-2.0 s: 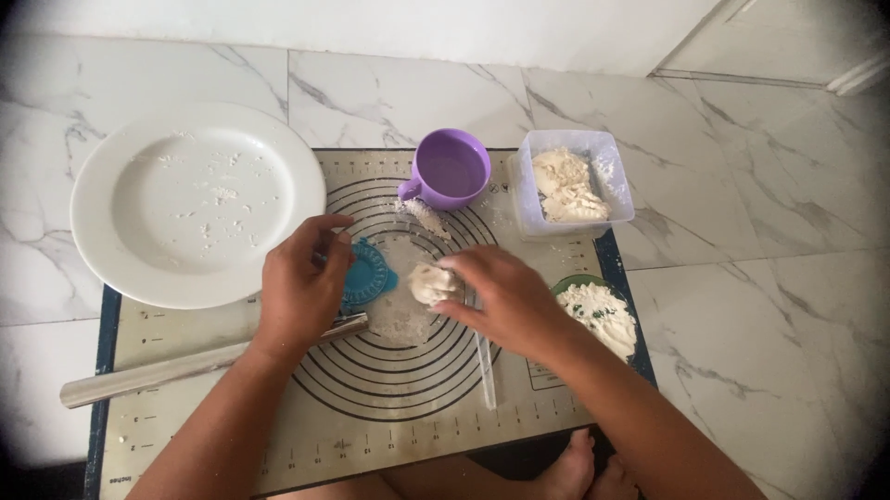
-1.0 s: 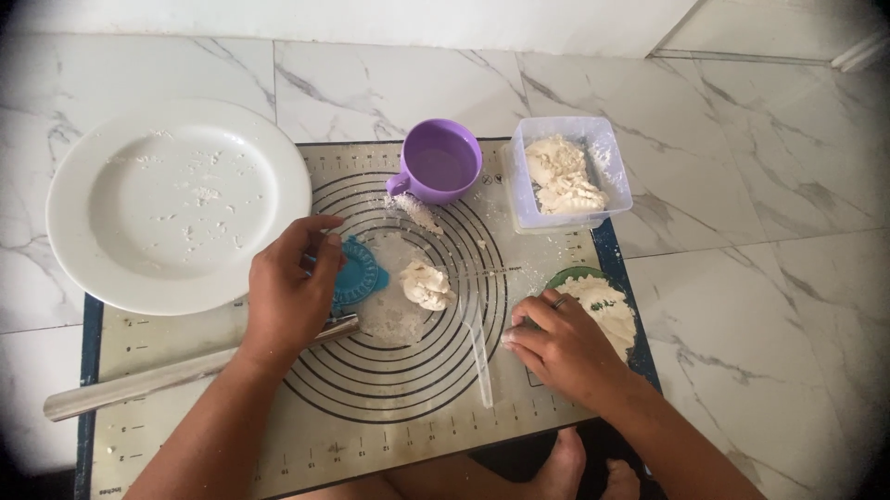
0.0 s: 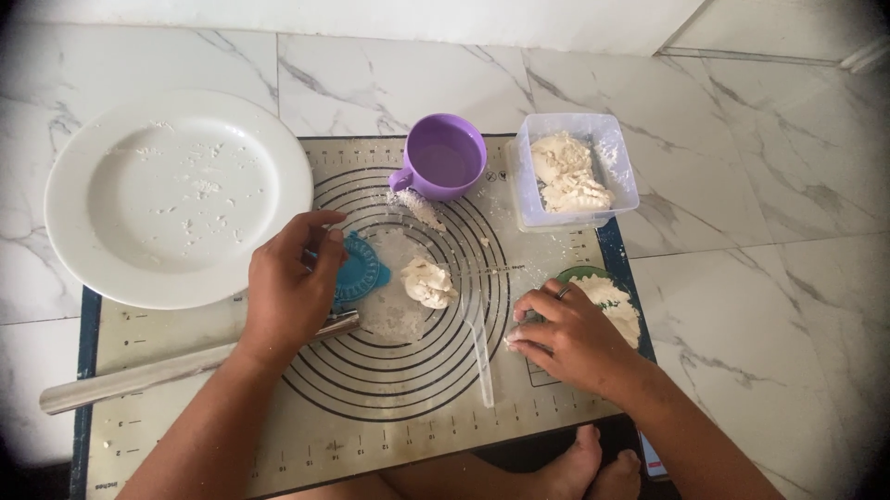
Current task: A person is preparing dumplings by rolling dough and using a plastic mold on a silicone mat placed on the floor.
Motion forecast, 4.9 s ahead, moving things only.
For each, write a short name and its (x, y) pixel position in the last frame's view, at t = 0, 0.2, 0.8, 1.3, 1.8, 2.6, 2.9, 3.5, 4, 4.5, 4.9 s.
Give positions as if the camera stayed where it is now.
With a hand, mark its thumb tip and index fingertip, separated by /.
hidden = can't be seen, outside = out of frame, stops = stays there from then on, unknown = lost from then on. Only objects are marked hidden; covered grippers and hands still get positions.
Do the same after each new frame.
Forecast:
right hand: (517, 344)/(521, 342) (512, 344)/(516, 342) (511, 312)/(514, 317) (501, 278)/(501, 276) (492, 250)/(493, 247) (463, 240)/(457, 233) (480, 262)/(468, 252) (477, 276)/(468, 264) (468, 264)/(453, 247) (457, 250)/(422, 234) (410, 251)/(402, 251)

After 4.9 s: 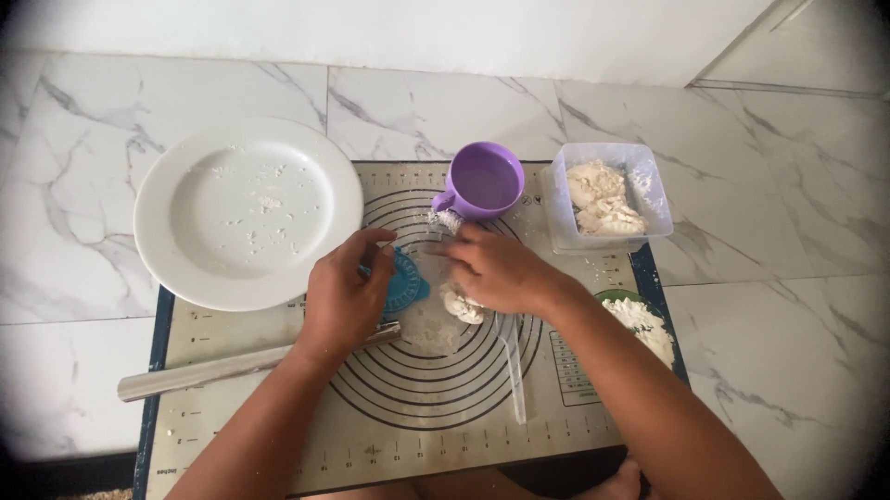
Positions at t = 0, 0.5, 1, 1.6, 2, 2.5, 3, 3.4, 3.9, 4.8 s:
small lump of white dough: (462, 304) (462, 304) (462, 304) (462, 304) (462, 304) (462, 304) (501, 271) (497, 273) (494, 275) hidden
clear plastic knife: (512, 351) (512, 351) (511, 331) (517, 308) (522, 314) (528, 328) (535, 347) stops
right hand: (449, 263)/(439, 264) (508, 336)/(528, 320) (513, 363)/(519, 340) (509, 349)/(517, 331) (527, 333)/(529, 326) (446, 315)/(459, 267) (487, 279)/(487, 250) (455, 276)/(464, 277) (488, 247)/(486, 253) (468, 256)/(472, 257)

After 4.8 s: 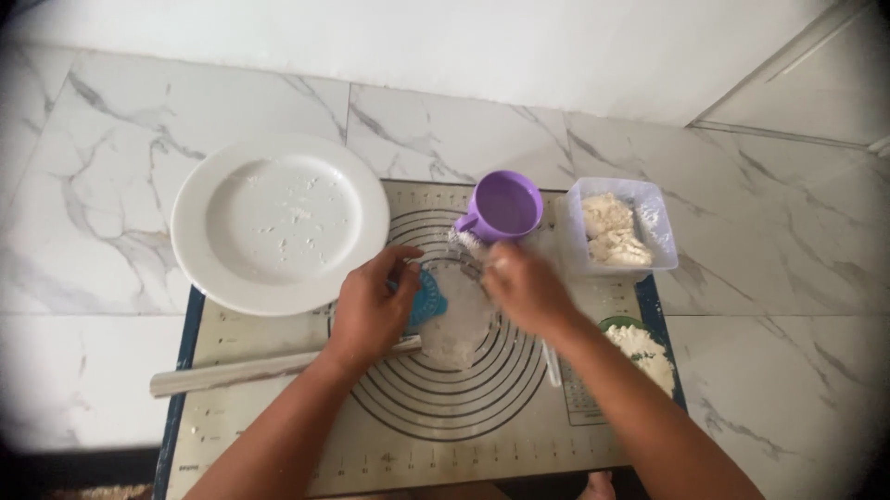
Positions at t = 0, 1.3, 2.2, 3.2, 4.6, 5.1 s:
small lump of white dough: hidden hidden (490, 318) (509, 306) (494, 291) (492, 300)
right hand: (488, 272)/(490, 273) (488, 280)/(496, 276) (486, 311)/(494, 306) (527, 265)/(496, 270) (513, 252)/(478, 251) (510, 268)/(486, 269)

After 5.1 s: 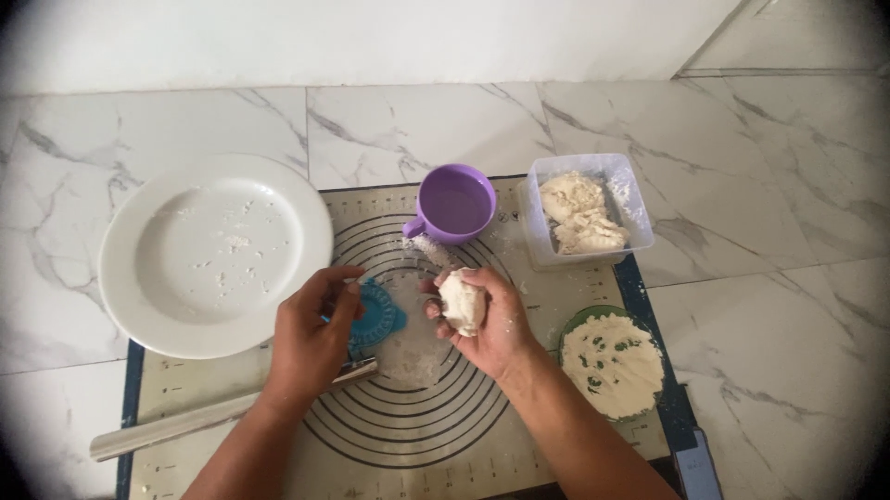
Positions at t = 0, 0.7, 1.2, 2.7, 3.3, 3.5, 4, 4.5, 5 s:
small lump of white dough: (462, 303) (463, 322) (463, 302) (477, 312) (465, 315) (464, 317) (533, 283) (531, 288) (537, 292)
left hand: (348, 290)/(362, 270) (359, 299)/(369, 278) (353, 250)/(362, 234) (362, 264)/(368, 251) stops
right hand: (465, 271)/(441, 275) (448, 279)/(456, 300) (459, 267)/(452, 262) (470, 266)/(473, 288) (457, 266)/(461, 291) (453, 274)/(463, 297) (526, 301)/(531, 270) (527, 304)/(527, 280) (523, 304)/(536, 280)

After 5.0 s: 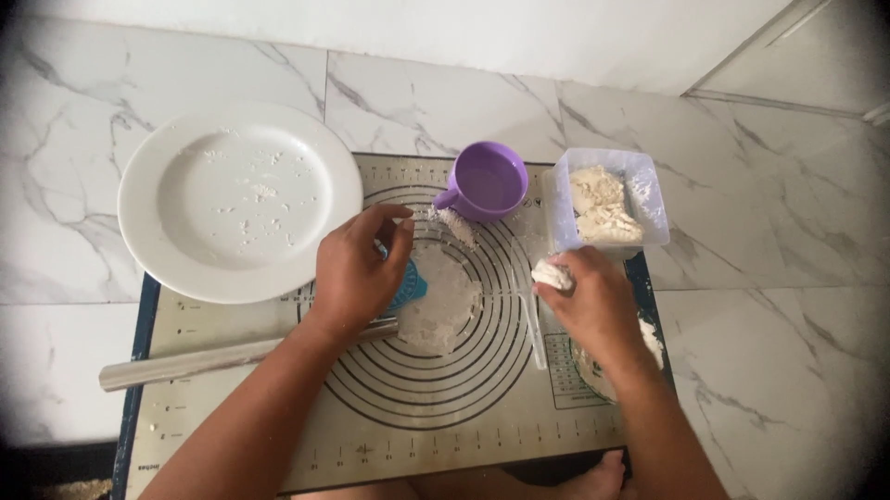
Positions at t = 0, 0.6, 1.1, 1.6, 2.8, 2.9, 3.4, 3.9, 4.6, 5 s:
small lump of white dough: (552, 275) (468, 300) (455, 305) (452, 267) (499, 280) (499, 282) (482, 253) (498, 282) (482, 266) (491, 287)
right hand: (538, 285)/(552, 263) (470, 315)/(472, 294) (454, 315)/(455, 295) (433, 282)/(446, 259) (501, 227)/(489, 251) (494, 229)/(494, 257) (505, 223)/(476, 210) (493, 241)/(488, 257) (491, 232)/(468, 221) (481, 242)/(484, 261)

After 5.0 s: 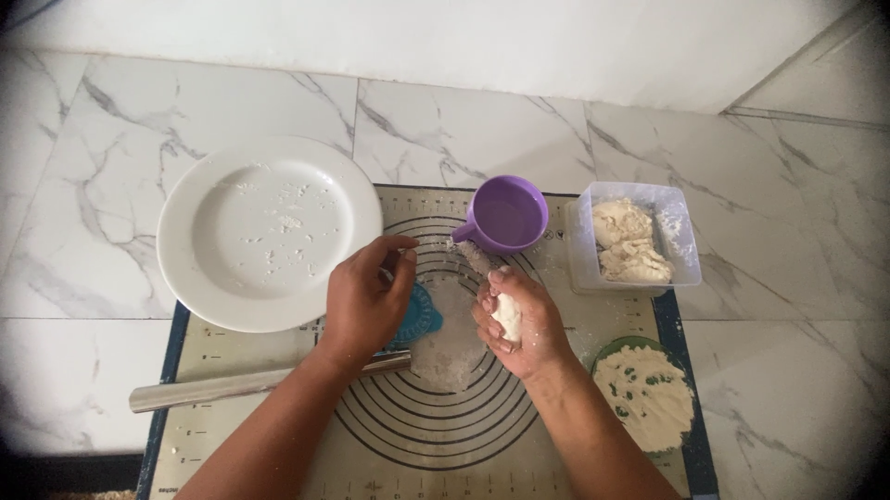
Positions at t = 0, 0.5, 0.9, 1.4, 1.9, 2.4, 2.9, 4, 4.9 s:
small lump of white dough: (508, 318) (484, 284) (521, 311) (499, 288) (524, 316) (504, 280) (535, 303) (523, 302) (519, 302)
right hand: (499, 271)/(501, 291) (508, 254)/(485, 249) (518, 264)/(516, 286) (522, 254)/(493, 243) (519, 268)/(517, 290) (532, 252)/(502, 237) (543, 255)/(532, 280) (525, 265)/(527, 280) (528, 262)/(517, 265)

